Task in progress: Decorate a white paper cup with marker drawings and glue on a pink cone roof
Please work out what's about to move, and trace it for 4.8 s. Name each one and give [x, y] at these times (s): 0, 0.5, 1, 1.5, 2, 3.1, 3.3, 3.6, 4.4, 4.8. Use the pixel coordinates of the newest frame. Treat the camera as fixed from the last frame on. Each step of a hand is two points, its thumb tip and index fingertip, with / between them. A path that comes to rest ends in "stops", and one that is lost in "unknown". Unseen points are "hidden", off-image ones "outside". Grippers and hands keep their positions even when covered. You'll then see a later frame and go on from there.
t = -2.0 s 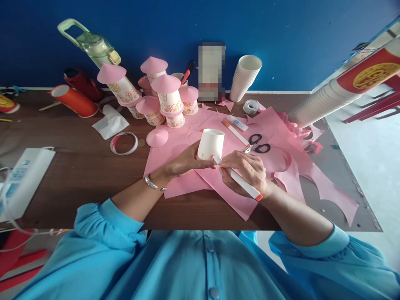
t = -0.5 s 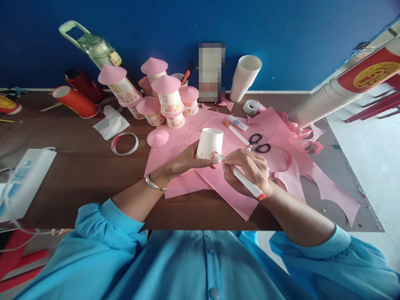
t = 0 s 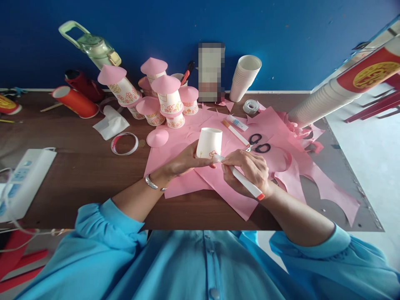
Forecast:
white marker with red end: [243, 179] [242, 180] [242, 180] [242, 179] [242, 179] [249, 167] [247, 158] [239, 163] [244, 170] [245, 175]
left hand: [219, 163]/[216, 156] [219, 163]/[216, 157] [219, 163]/[215, 157] [220, 162]/[217, 157] [220, 162]/[217, 157] [216, 156]/[217, 145] [213, 153]/[216, 142] [213, 153]/[218, 143] [216, 156]/[216, 148] [220, 158]/[217, 149]
right hand: [226, 161]/[223, 167] [225, 161]/[223, 168] [225, 163]/[222, 167] [227, 162]/[222, 165] [227, 162]/[223, 166] [232, 162]/[231, 150] [232, 155]/[232, 141] [225, 155]/[222, 145] [228, 167]/[224, 152] [227, 162]/[225, 159]

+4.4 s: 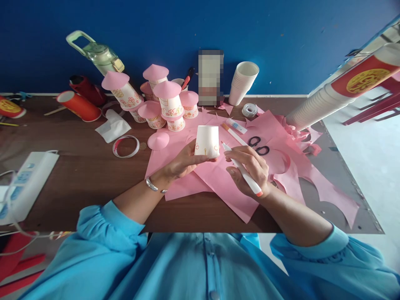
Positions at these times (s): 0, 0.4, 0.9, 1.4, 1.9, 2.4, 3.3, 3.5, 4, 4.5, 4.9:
white paper cup with flower drawings: [207, 141] [207, 143] [202, 136] [207, 144] [209, 146] [208, 144] [206, 154] stops
white marker with red end: [243, 172] [244, 177] [246, 168] [249, 175] [246, 182] [241, 169] [233, 143] [231, 137] [225, 140] stops
left hand: [216, 159]/[216, 151] [220, 161]/[217, 151] [196, 148]/[211, 139] [215, 162]/[216, 148] [220, 164]/[212, 151] [219, 161]/[212, 144] [192, 135]/[193, 131] [194, 133]/[192, 128] [205, 134]/[207, 135] [210, 136]/[207, 134] [208, 139]/[208, 136]
right hand: [228, 169]/[224, 155] [226, 164]/[225, 161] [231, 168]/[227, 152] [231, 169]/[229, 152] [226, 166]/[222, 169] [227, 162]/[220, 155] [238, 150]/[226, 126] [233, 150]/[222, 127] [226, 143]/[222, 128] [223, 140]/[218, 137] [221, 142]/[216, 139]

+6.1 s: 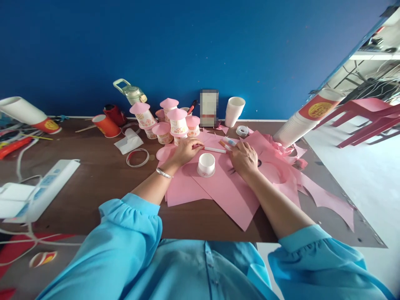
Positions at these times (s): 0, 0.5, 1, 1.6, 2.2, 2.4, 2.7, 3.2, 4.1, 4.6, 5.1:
white paper cup with flower drawings: [206, 164] [206, 164] [206, 164] [206, 164] [206, 164] [207, 164] [208, 164] [194, 156] [193, 154] stops
white marker with orange end: [227, 147] [226, 146] [221, 153] [238, 139] [234, 147] [239, 144] [239, 143] [240, 143] [219, 112] [215, 98] [225, 97]
orange marker cap: [222, 142] [217, 141] [208, 150] [203, 148] hidden hidden hidden hidden hidden hidden hidden
left hand: [203, 147]/[204, 147] [206, 143]/[208, 138] [211, 150]/[211, 151] [205, 150]/[203, 149] [207, 155]/[215, 144] [210, 171]/[217, 150] [208, 173]/[213, 154] [188, 142]/[207, 152] [187, 142]/[201, 146] [192, 146]/[204, 144] [191, 144]/[203, 145]
right hand: [232, 150]/[229, 150] [229, 148]/[227, 146] [220, 153]/[217, 153] [240, 141]/[236, 137] [229, 150]/[224, 144] [231, 152]/[223, 144] [229, 153]/[224, 144] [229, 150]/[226, 147] [219, 125]/[212, 120] [216, 112]/[210, 110] [220, 117]/[211, 107]

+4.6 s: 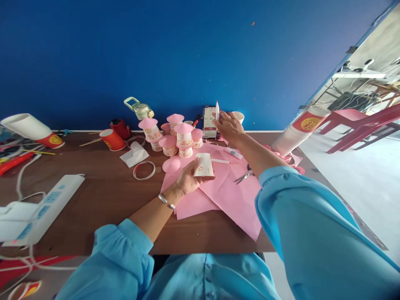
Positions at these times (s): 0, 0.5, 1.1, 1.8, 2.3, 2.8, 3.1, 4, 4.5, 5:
white paper cup with flower drawings: [204, 165] [203, 164] [204, 166] [205, 166] [205, 165] [209, 164] [212, 168] [214, 172] stops
white marker with orange end: [217, 112] [228, 113] [223, 118] [219, 112] [236, 110] [255, 165] [254, 174] [248, 175] [248, 193] [247, 191]
left hand: [199, 157]/[210, 155] [198, 156]/[209, 156] [199, 157]/[209, 158] [200, 158]/[210, 160] [199, 156]/[209, 159] [208, 168]/[213, 162] [215, 178]/[219, 166] [221, 183]/[222, 176] [221, 185]/[222, 176] [220, 186]/[221, 177]
right hand: [218, 125]/[212, 123] [223, 130]/[214, 121] [222, 131]/[213, 123] [219, 123]/[212, 118] [227, 124]/[220, 116] [254, 168]/[247, 161] [255, 174]/[246, 167] [232, 171]/[232, 174] [228, 183]/[229, 186] [227, 184]/[227, 187]

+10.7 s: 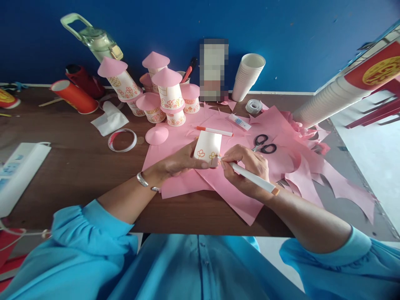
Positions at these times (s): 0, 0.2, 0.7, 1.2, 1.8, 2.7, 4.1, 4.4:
white paper cup with flower drawings: [208, 148] [207, 147] [208, 147] [206, 145] [209, 139] [213, 141] [208, 143] [210, 144]
white marker with orange end: [249, 176] [249, 177] [248, 177] [262, 165] [240, 165] [229, 175] [244, 177] [243, 177]
left hand: [213, 166]/[217, 158] [213, 166]/[218, 156] [216, 166]/[217, 151] [212, 162]/[217, 145] [206, 150]/[217, 131] [213, 159]/[222, 142] [216, 162]/[221, 150] [216, 164]/[224, 147]
right hand: [226, 158]/[226, 166] [225, 158]/[225, 166] [223, 160]/[223, 166] [232, 154]/[235, 151] [220, 156]/[223, 151] [222, 166]/[216, 172] [224, 163]/[224, 167] [221, 164]/[223, 167]

